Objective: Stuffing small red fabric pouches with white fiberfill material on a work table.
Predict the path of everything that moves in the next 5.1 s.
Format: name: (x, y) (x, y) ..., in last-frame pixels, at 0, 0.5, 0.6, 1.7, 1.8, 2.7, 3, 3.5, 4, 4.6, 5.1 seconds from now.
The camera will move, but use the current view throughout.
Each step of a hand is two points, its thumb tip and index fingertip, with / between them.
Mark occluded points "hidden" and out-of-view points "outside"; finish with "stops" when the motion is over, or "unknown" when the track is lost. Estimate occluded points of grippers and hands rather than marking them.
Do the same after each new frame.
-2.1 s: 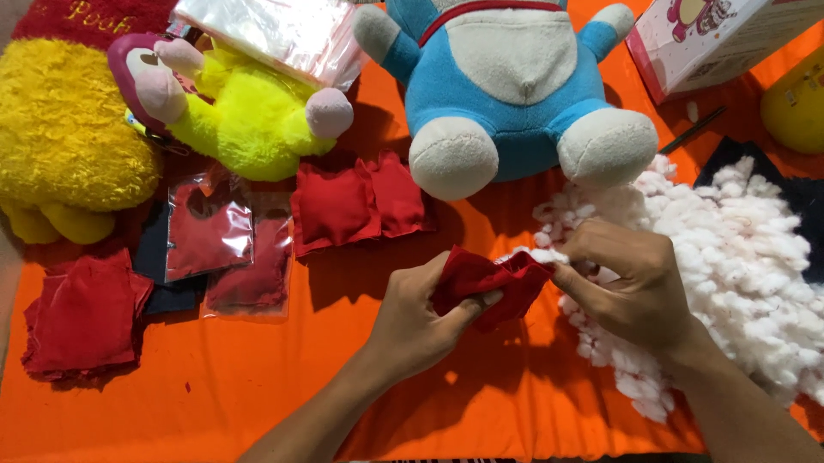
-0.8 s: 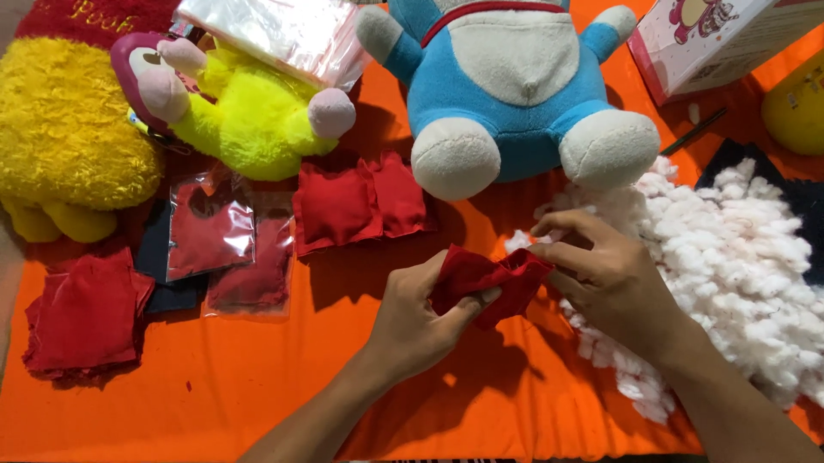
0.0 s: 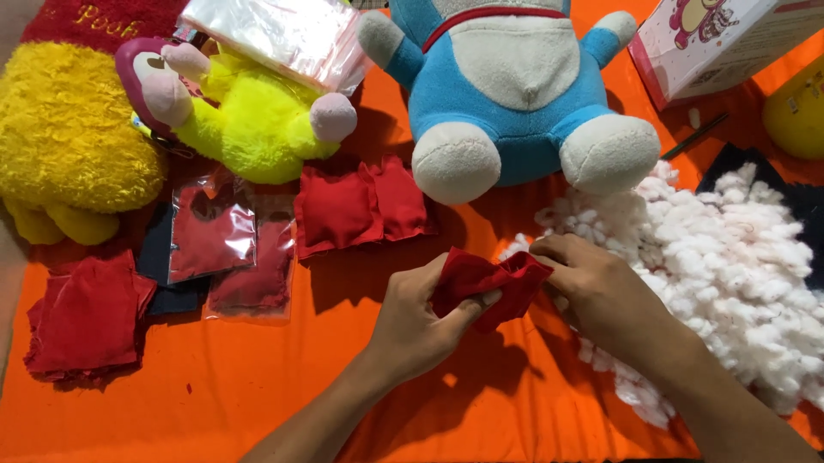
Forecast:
tuft of white fiberfill: hidden hidden hidden (540, 264) (539, 265) (540, 273) (533, 275) (532, 272) (539, 260) (567, 278) (547, 283)
left hand: (495, 293)/(488, 276) (496, 295)/(487, 277) (496, 295)/(484, 280) (491, 303)/(492, 286) (497, 304)/(492, 283) (489, 310)/(493, 288) (492, 307)/(495, 285) (487, 304)/(494, 282) (498, 307)/(501, 285) (492, 307)/(495, 279) (487, 308)/(495, 279)
right hand: (546, 289)/(524, 266) (540, 292)/(566, 306) (538, 294)/(562, 303) (546, 277)/(542, 256) (538, 287)/(545, 262) (554, 292)/(547, 275) (539, 286)/(529, 275) (530, 314)/(515, 304) (528, 305)/(531, 269) (561, 282)/(586, 302) (545, 281)/(544, 274)

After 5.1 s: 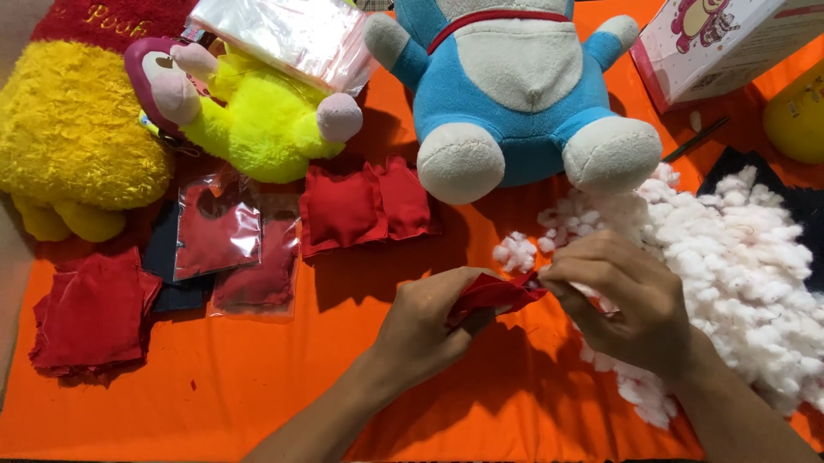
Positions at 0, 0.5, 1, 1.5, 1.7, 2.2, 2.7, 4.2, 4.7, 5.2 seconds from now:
tuft of white fiberfill: (549, 283) (530, 288) hidden hidden hidden hidden hidden hidden hidden hidden
left hand: (490, 309)/(498, 280) (501, 309)/(506, 285) (499, 306)/(503, 287) (506, 316)/(500, 283) (509, 318)/(504, 285) (502, 310)/(499, 284) (499, 312)/(497, 279) (508, 311)/(507, 284) (503, 307)/(513, 292) (506, 312)/(512, 299)
right hand: (547, 282)/(546, 274) (534, 301)/(534, 283) (523, 322)/(513, 305) (513, 321)/(501, 299) (519, 324)/(517, 299) (522, 312)/(524, 300) (529, 312)/(525, 306) (526, 321)/(520, 293) (532, 323)/(515, 309) (533, 325)/(519, 313)

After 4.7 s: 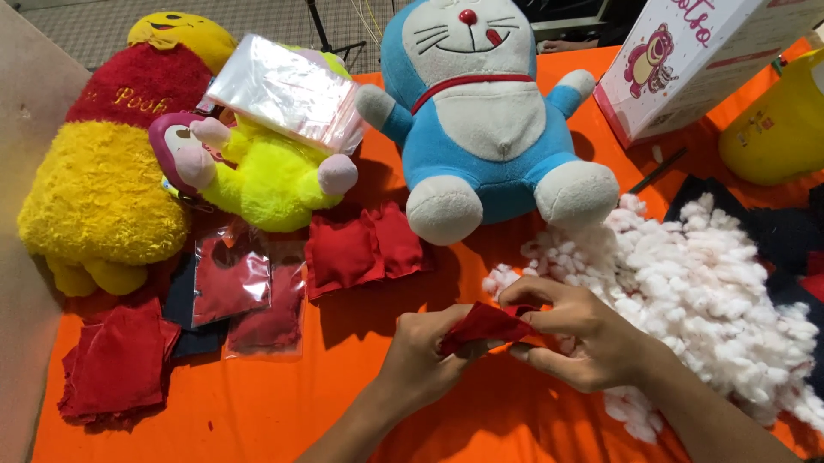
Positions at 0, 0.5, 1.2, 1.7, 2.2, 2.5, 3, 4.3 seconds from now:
red fabric pouch: (488, 327) (492, 327) (488, 329) (478, 309) (484, 316) stops
left hand: (489, 336)/(496, 322) (492, 340)/(497, 328) (492, 340)/(496, 332) (483, 323)/(475, 309) (490, 331)/(484, 309) stops
right hand: (514, 349)/(498, 337) (514, 351)/(502, 341) (526, 347)/(519, 354) (514, 326)/(510, 302) (513, 318)/(488, 283) (515, 322)/(514, 302) (504, 322)/(495, 301) (498, 322)/(488, 313)

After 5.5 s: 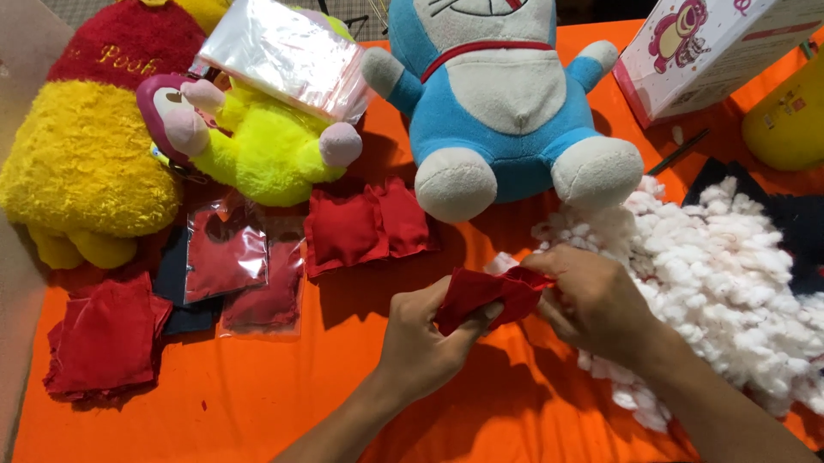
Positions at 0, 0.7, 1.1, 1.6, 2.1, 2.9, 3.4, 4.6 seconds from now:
left hand: (498, 308)/(496, 285) (490, 318)/(494, 286) (493, 318)/(500, 291) (495, 316)/(496, 285) (495, 321)/(501, 291) (491, 321)/(498, 294) (494, 318)/(497, 289) (503, 321)/(504, 302)
right hand: (522, 291)/(520, 272) (537, 296)/(537, 283) (533, 312)/(533, 292) (525, 322)/(522, 288) (541, 315)/(524, 292) (533, 317)/(523, 304) (559, 281)/(569, 262) (533, 315)/(529, 294)

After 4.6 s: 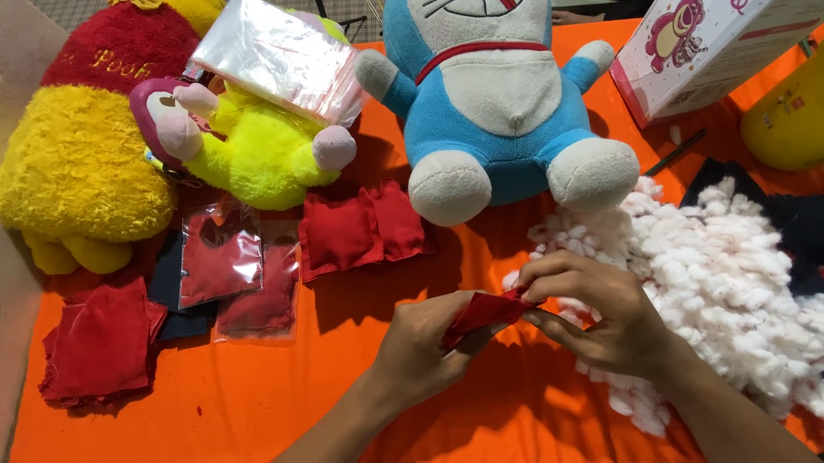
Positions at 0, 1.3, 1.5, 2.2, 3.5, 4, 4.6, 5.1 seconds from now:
red fabric pouch: (489, 315) (494, 318) (495, 319) (495, 319) (512, 281) (502, 292) (486, 290) (488, 292)
left hand: (497, 326)/(499, 306) (495, 327)/(499, 311) (495, 327)/(498, 313) (499, 331)/(499, 313) (498, 316)/(495, 284) (496, 313)/(492, 289) (492, 315)/(478, 280) (492, 311)/(478, 280)
right hand: (527, 319)/(524, 298) (521, 336)/(519, 332) (525, 334)/(524, 324) (526, 330)/(525, 322) (523, 315)/(515, 275) (512, 333)/(509, 283) (514, 301)/(510, 273) (520, 300)/(508, 280)

